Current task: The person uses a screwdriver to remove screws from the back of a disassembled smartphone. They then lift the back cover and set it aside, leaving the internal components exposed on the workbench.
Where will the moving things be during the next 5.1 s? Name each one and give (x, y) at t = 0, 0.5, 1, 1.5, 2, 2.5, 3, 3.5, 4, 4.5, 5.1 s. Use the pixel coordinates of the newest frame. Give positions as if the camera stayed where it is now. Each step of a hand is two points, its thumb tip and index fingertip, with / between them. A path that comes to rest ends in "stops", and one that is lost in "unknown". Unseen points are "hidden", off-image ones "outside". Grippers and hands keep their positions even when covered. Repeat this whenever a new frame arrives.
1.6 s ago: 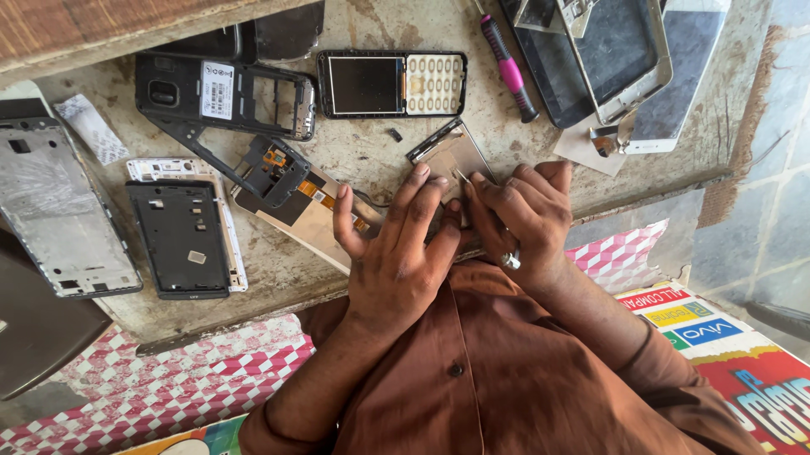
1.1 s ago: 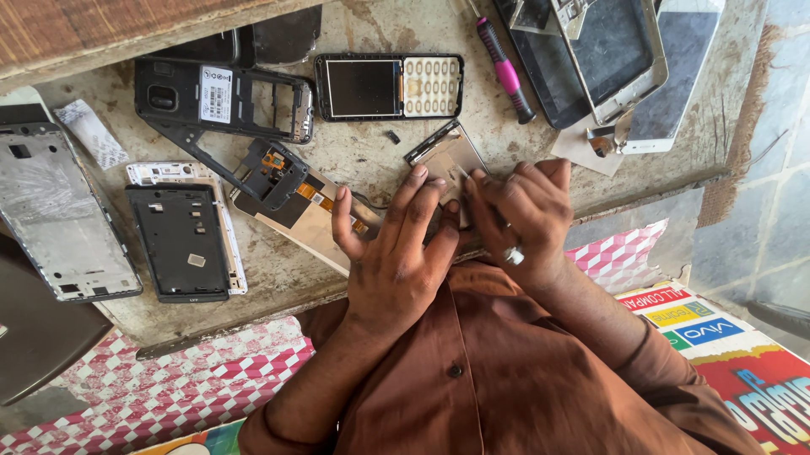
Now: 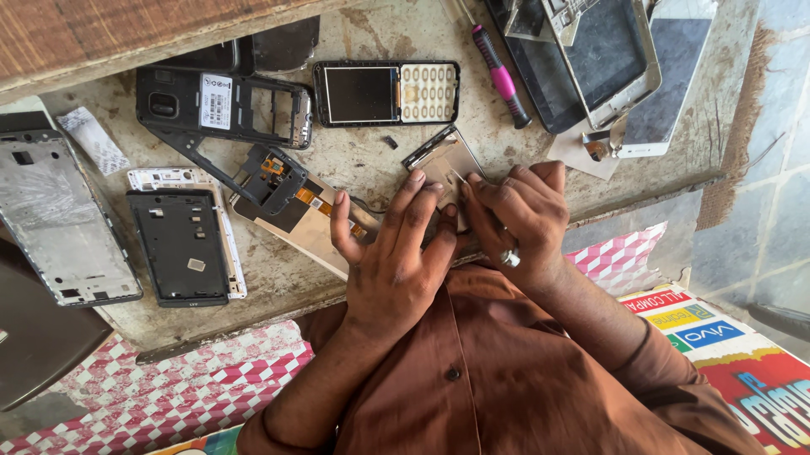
right hand: (464, 185)/(474, 195) (465, 183)/(474, 197) (464, 185)/(472, 193) (466, 186)/(473, 189) (464, 193)/(465, 179) stops

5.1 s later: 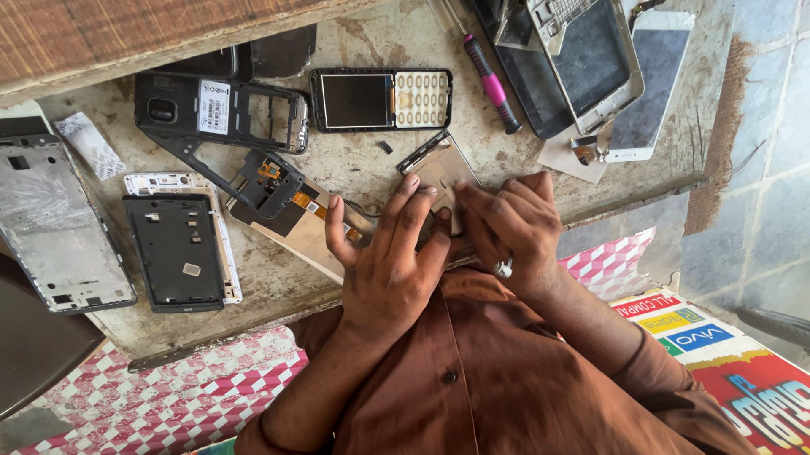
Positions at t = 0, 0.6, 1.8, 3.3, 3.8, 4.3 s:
left hand: (440, 226)/(438, 234) (441, 229)/(439, 232) (438, 229)/(436, 235) (463, 214)/(462, 209) unknown
right hand: (464, 200)/(462, 186) (466, 200)/(462, 186) (461, 203)/(460, 190) (486, 145)/(477, 133) unknown

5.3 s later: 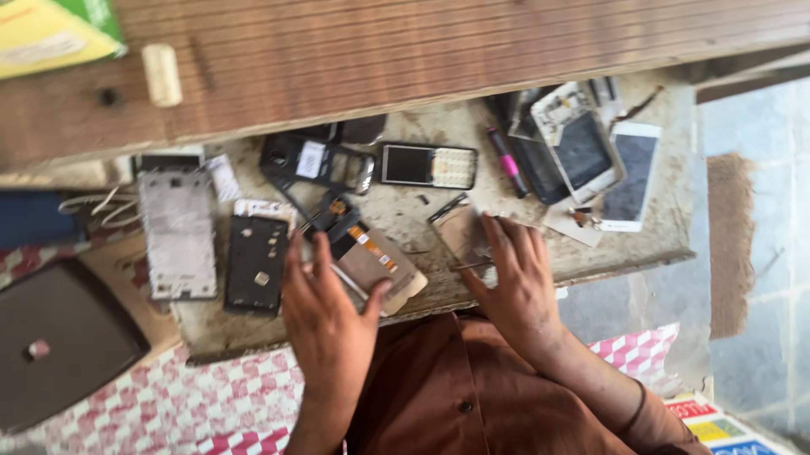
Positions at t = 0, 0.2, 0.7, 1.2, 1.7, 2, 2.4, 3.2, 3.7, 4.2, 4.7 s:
metal-backed phone display panel: (461, 231) (455, 227) (460, 232) (460, 232) (473, 241) (480, 246) (492, 254) (433, 174) (436, 194) (531, 208) (538, 226)
pink and black screwdriver: (508, 163) (508, 163) (508, 163) (506, 165) (645, 245) (628, 259) (551, 249) (481, 158) (490, 194) (593, 207) (596, 228)
keypad phone: (428, 166) (428, 166) (428, 166) (428, 166) (428, 166) (428, 166) (428, 166) (426, 156) (437, 178) (515, 206) (517, 235)
black phone housing with white label: (318, 162) (318, 162) (318, 162) (318, 162) (318, 162) (318, 162) (318, 162) (323, 159) (335, 185) (349, 169) (380, 162)
black phone back cover: (310, 131) (310, 131) (310, 131) (310, 131) (310, 131) (310, 131) (310, 131) (310, 131) (310, 131) (327, 158) (342, 183)
left hand: (393, 282)/(313, 234) (378, 280)/(293, 227) (365, 280)/(289, 226) (443, 265)/(443, 226) (472, 231)/(473, 220) (471, 226)/(472, 209) (454, 248)/(471, 223) (369, 198)/(294, 156) (373, 216)/(279, 148) (366, 201)/(300, 125) (374, 154)/(352, 155)
right hand: (464, 269)/(488, 211) (456, 267)/(479, 208) (519, 238)/(532, 216) (514, 194)/(524, 170) (658, 244)/(632, 255) (646, 254)/(611, 264) (519, 260)/(524, 222) (464, 175)/(478, 158) (471, 207)/(483, 191) (553, 227)/(554, 218) (539, 233)/(539, 229)

